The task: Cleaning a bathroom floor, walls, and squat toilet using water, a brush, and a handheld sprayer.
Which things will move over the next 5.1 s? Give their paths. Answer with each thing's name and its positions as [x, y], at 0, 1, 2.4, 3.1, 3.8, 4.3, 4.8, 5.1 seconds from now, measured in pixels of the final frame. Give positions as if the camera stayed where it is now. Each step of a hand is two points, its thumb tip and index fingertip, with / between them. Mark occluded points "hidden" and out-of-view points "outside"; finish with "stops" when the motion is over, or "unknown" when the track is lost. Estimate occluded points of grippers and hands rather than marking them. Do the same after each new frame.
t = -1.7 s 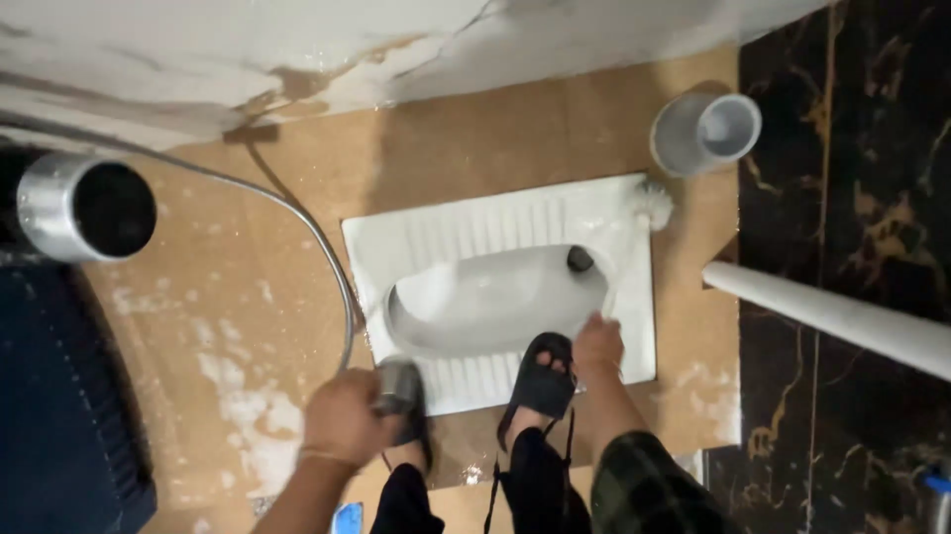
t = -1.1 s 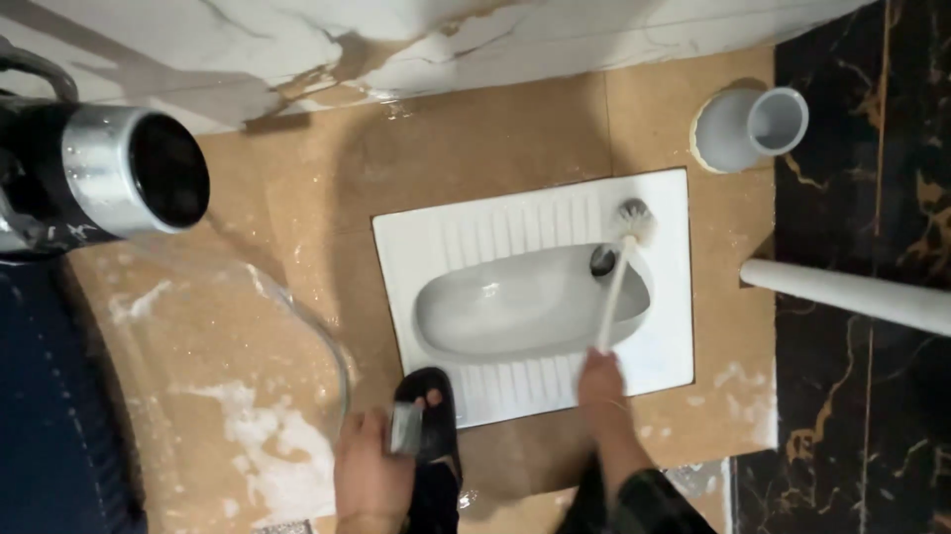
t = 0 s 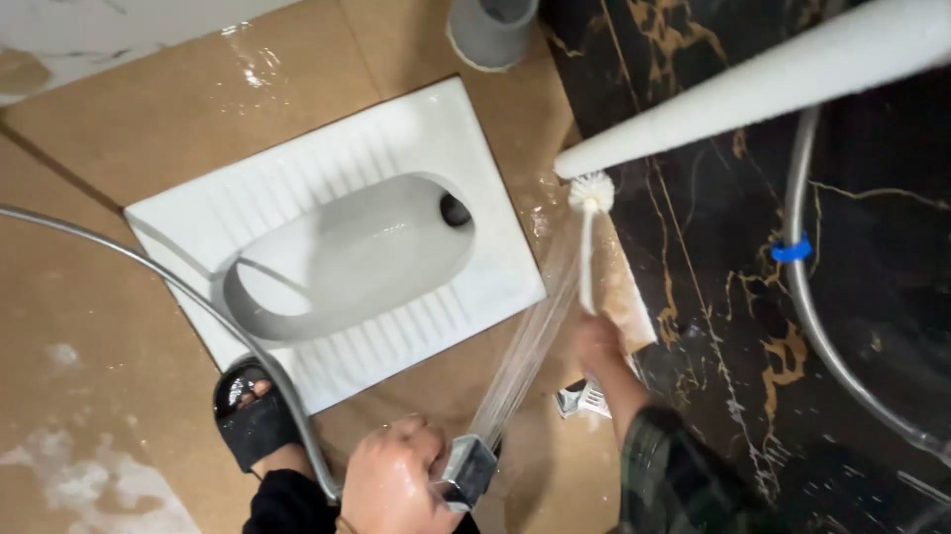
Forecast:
white toilet brush: [588, 240] [579, 261] [625, 289] [527, 336] [566, 342] [594, 359] [488, 391] [492, 363]
chrome handheld sprayer with hose: [465, 475] [460, 470] [457, 441] [460, 430] [431, 445] [374, 513] outside outside
left hand: [449, 484]/[436, 459] [456, 463]/[438, 454] [456, 454]/[438, 439] [455, 445]/[439, 432] [425, 463]/[415, 451] [372, 516]/[357, 523] outside outside
right hand: [579, 343]/[585, 336] [587, 314]/[585, 335] [610, 374]/[621, 380] [556, 424]/[568, 441] [547, 441]/[554, 458] [603, 451]/[610, 468] [554, 469]/[568, 467] [500, 450]/[516, 466]

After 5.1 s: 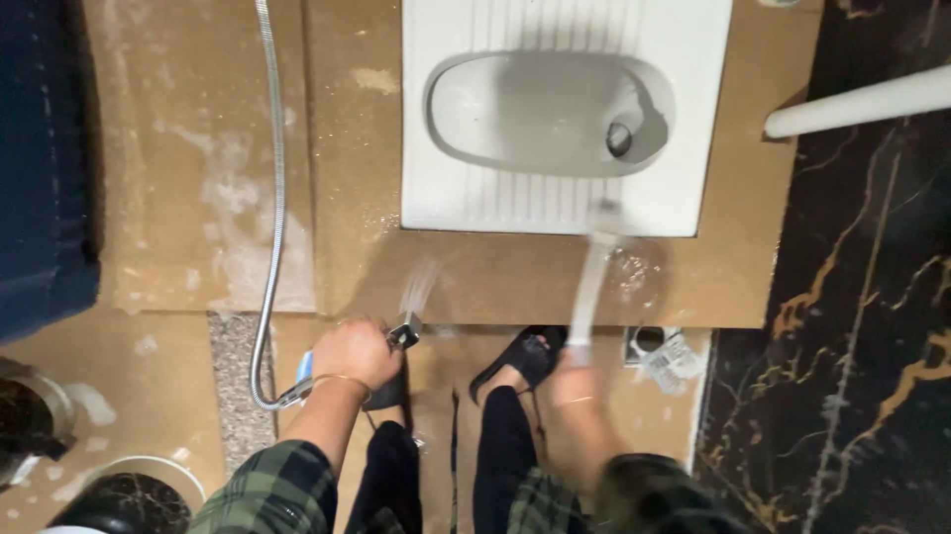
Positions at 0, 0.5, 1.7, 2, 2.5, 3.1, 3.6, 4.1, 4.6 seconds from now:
white toilet brush: [593, 279] [599, 275] [430, 136] [374, 193] [420, 84] [630, 120] [617, 138] [522, 139] [631, 212]
chrome handheld sprayer with hose: [403, 334] [384, 335] [321, 250] [319, 229] [284, 146] [382, 128] [474, 162] [478, 174] [488, 185]
left hand: [395, 342]/[383, 340] [386, 351]/[357, 341] [314, 263]/[304, 259] [301, 243]/[301, 232] [275, 158]/[272, 141] [370, 134]/[365, 130] [470, 172]/[461, 163] [477, 184]/[464, 177] [484, 194]/[471, 193]
right hand: [565, 349]/[567, 370] [585, 355]/[595, 379] [484, 199]/[504, 202] [452, 233]/[467, 230] [464, 159]/[483, 169] [584, 222]/[591, 243] [581, 237]/[590, 234] [554, 209]/[558, 210] [632, 267]/[637, 289]

